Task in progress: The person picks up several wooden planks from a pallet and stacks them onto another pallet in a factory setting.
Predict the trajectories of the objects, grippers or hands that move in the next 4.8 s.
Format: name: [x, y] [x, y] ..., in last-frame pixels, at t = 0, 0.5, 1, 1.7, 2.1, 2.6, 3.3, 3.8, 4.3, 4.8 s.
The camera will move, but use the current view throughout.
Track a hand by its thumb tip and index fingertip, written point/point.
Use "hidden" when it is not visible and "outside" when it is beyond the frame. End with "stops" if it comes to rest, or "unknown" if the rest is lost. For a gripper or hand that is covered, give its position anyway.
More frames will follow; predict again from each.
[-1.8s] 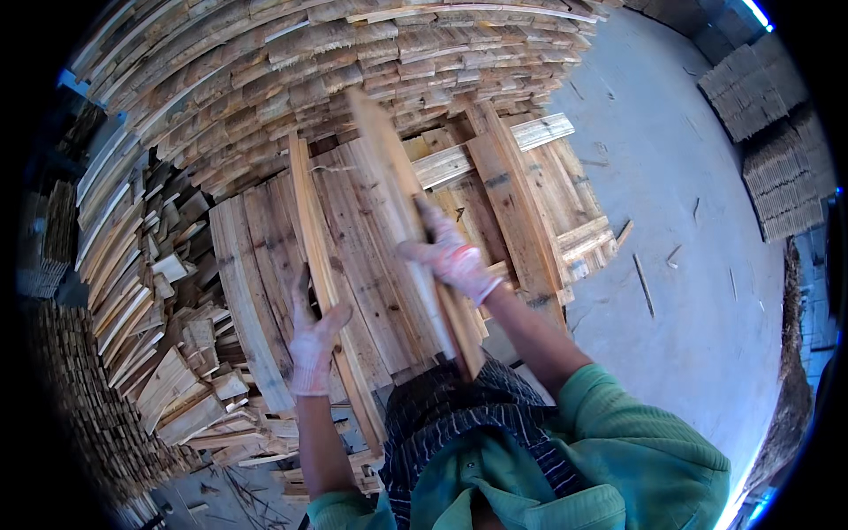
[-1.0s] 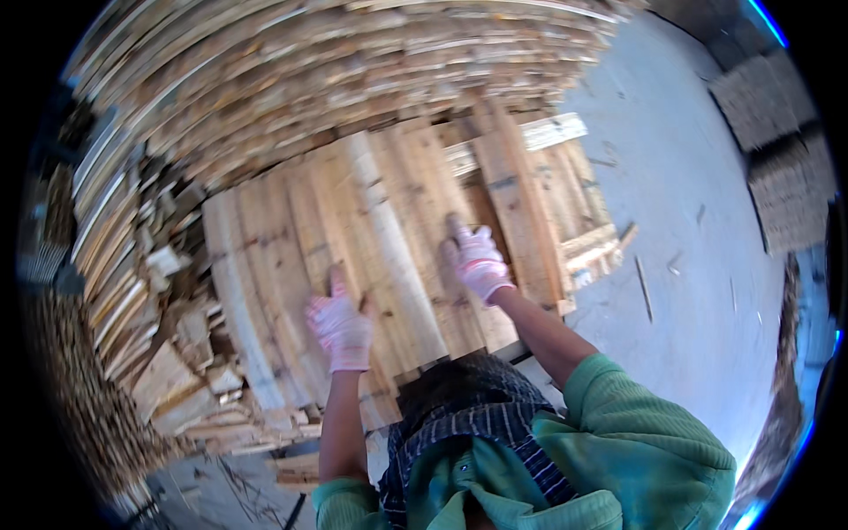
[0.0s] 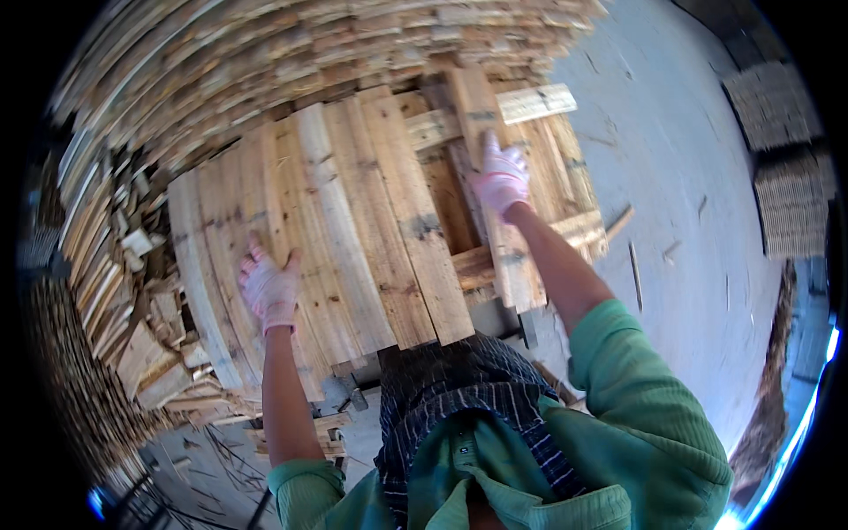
pale planks with a grey stain: [272, 265] [224, 335] [342, 387] [350, 356] [354, 344] [319, 356] [327, 341] [300, 342] [249, 372] [279, 314]
tan planks with a dark mark: [496, 179] [320, 222] [293, 240] [249, 160] [256, 149] stops
left hand: [291, 256]/[248, 236] [245, 341]/[202, 333] [338, 382]/[340, 371] [355, 339]/[359, 343] [369, 330]/[369, 338] [320, 349]/[326, 357] [331, 334]/[337, 341] [295, 337]/[302, 342] [249, 373]/[259, 348] [297, 331]/[268, 297]
right hand: [470, 171]/[491, 134] [358, 229]/[314, 199] [327, 249]/[293, 214] [251, 182]/[230, 151] [179, 288]/[174, 273] [195, 273]/[205, 254] [206, 270]/[210, 264] [201, 300]/[197, 287] [311, 426]/[278, 362] [349, 323]/[308, 291]

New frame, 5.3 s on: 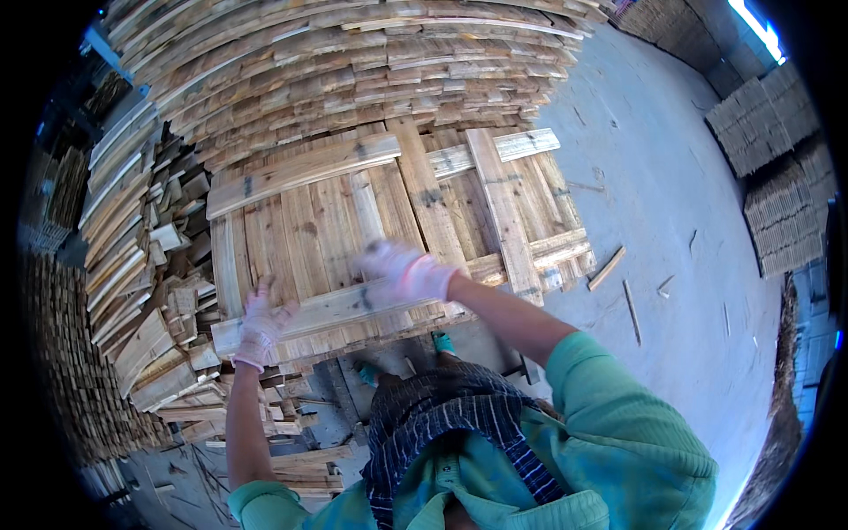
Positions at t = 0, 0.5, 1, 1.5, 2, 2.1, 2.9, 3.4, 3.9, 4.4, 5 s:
pale planks with a grey stain: [325, 311] [315, 318] [310, 300] stops
large bundle of planks: [139, 331] [139, 331] [139, 331] [142, 335] [142, 328] [145, 340] [145, 336] [168, 357] [172, 351] [183, 396] [182, 378]
left hand: [297, 309]/[269, 277] [302, 302]/[286, 291] [210, 334]/[202, 329] [158, 323]/[170, 340] [147, 336]/[162, 357] [146, 345]/[163, 365] [149, 355]/[161, 350] [192, 410]/[200, 396] [198, 407]/[205, 393] [215, 450]/[222, 435] [218, 467]/[226, 444]
right hand: [375, 293]/[360, 260] [456, 217]/[449, 201] [311, 234]/[299, 220] [200, 255]/[186, 262] [171, 292]/[178, 273] [180, 307]/[179, 289] [156, 294]/[169, 298] [224, 356]/[232, 364] [174, 298]/[196, 298] [193, 363]/[216, 367] [205, 369]/[214, 372]

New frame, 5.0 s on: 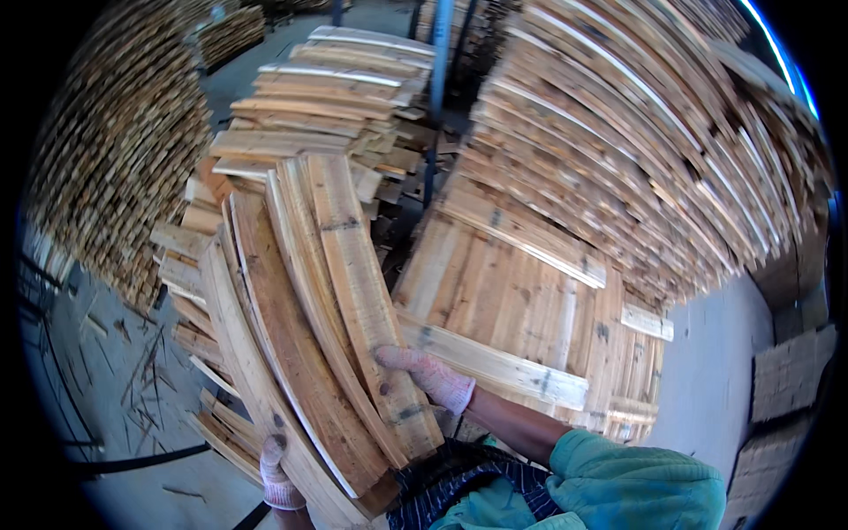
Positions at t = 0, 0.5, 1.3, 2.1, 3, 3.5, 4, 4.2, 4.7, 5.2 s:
large bundle of planks: [318, 331] [570, 305] [562, 319] [518, 309] [585, 314] [581, 312] [542, 313] [541, 309] [528, 313] [539, 309]
left hand: [271, 443]/[284, 417] [541, 343]/[514, 315] [561, 357]/[533, 328] [496, 354]/[475, 327] [646, 387]/[631, 361] [570, 346]/[547, 315] [549, 354]/[499, 312] [551, 355]/[496, 310] [532, 347]/[484, 302] [537, 327]/[511, 282]
right hand: [380, 351]/[365, 354] [578, 358]/[569, 350] [637, 370]/[651, 356] [597, 354]/[601, 340] [657, 370]/[661, 356] [635, 366]/[645, 353] [621, 362]/[631, 338] [569, 319]/[583, 289] [594, 383]/[604, 347] [642, 377]/[654, 362]

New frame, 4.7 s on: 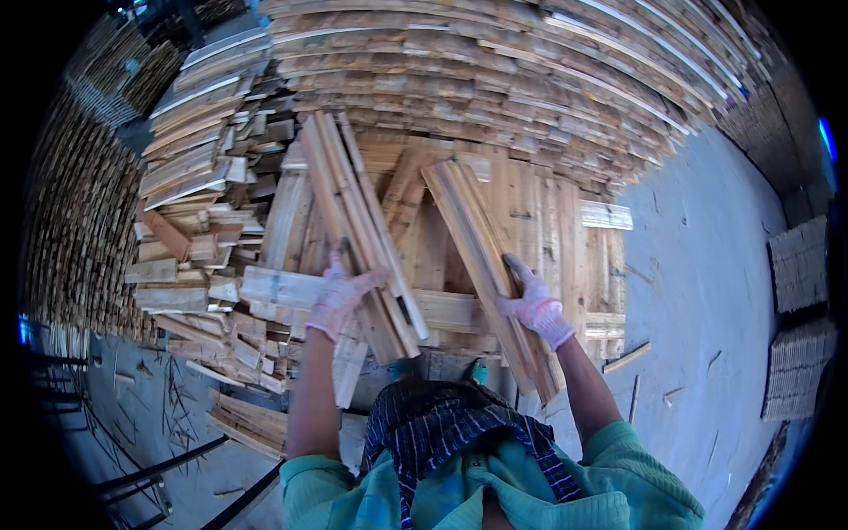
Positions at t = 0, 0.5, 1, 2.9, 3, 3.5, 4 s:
large bundle of planks: [360, 238] [377, 230] [368, 234] [395, 231] [402, 232] [347, 269] [384, 276]
narrow wooden plank: hidden hidden hidden [588, 285] [619, 289] [615, 281] [605, 276]
left hand: [384, 273]/[337, 238] [399, 249]/[354, 211] [388, 241]/[343, 204] [372, 281]/[361, 236] [379, 285]/[364, 241] [357, 261]/[328, 244] [390, 287]/[354, 260]
right hand: [495, 301]/[507, 256] [599, 283]/[614, 263] [547, 258]/[556, 234] [579, 285]/[587, 263] [604, 290]/[622, 263] [607, 265]/[621, 253] [595, 267]/[604, 250]

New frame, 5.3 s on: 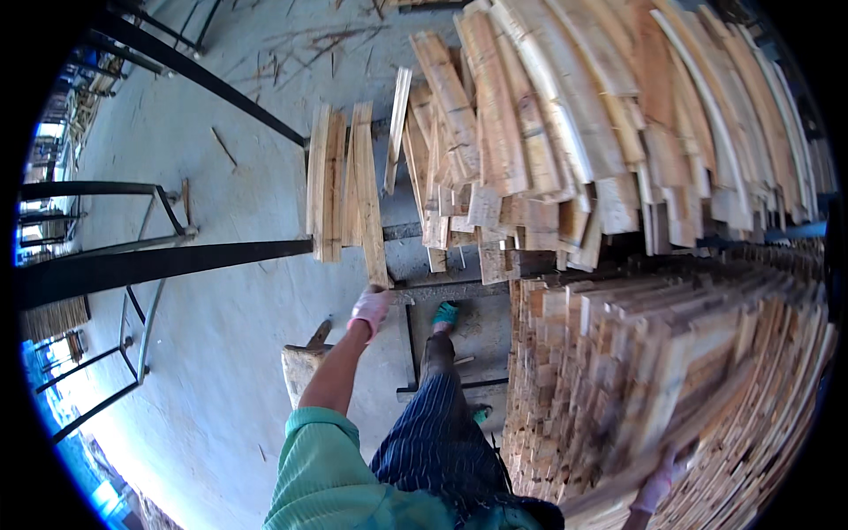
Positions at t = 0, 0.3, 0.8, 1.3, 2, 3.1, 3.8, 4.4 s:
reddish-brown plank: [649, 470] [653, 465] [661, 455] [668, 444] [656, 447] stops
long pale plank: [368, 196] [368, 196] [390, 223] [712, 434] [667, 448] [693, 438] stops
small bunch of pale planks: [550, 86] [550, 86] [550, 86] [550, 86] [532, 77] [564, 302] [713, 470] [625, 519]
left hand: [391, 294]/[384, 292] [368, 282]/[342, 281] [401, 281]/[402, 276] [602, 485]/[607, 455] [543, 89]/[517, 90] [528, 339]/[539, 340] [673, 515]/[701, 462] [618, 528]/[631, 501]
right hand: [675, 442]/[697, 434] [701, 448]/[715, 444] [692, 435]/[704, 429] [705, 451]/[698, 428] [684, 435]/[687, 439] [631, 270]/[566, 255] [641, 529]/[680, 476] outside/[595, 516]

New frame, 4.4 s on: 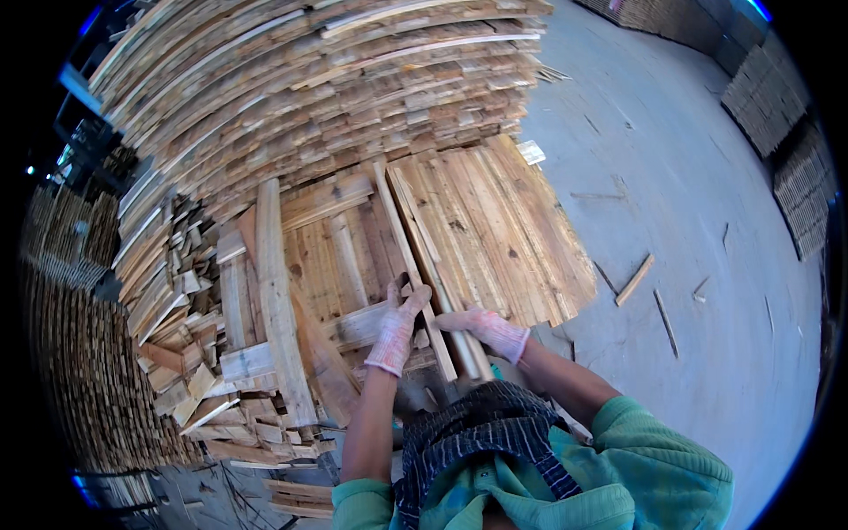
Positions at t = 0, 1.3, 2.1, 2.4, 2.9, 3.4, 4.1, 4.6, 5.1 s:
reddish-brown plank: [307, 331] [307, 331] [307, 331] [307, 331] [294, 319] [322, 415] [487, 358] [515, 377] [496, 369]
long pale plank: [278, 302] [278, 302] [298, 309] [349, 285] [448, 273] [443, 197] [441, 193] [441, 184] [441, 184]
small bunch of pale planks: [421, 272] [358, 248] [236, 316] stops
left hand: [421, 289]/[403, 274] [375, 276]/[336, 254] [261, 327]/[237, 312] [257, 331]/[232, 316] [301, 292]/[263, 278] [319, 406]/[316, 400] [477, 353]/[482, 346] [501, 364]/[510, 357] [480, 360]/[488, 353]
right hand: [435, 322]/[442, 304] [562, 215]/[566, 192] [274, 312]/[282, 256] [328, 304]/[323, 250] [469, 303]/[440, 271] [452, 214]/[422, 192] [444, 209]/[416, 190] [561, 194]/[566, 180] [554, 208]/[557, 194]

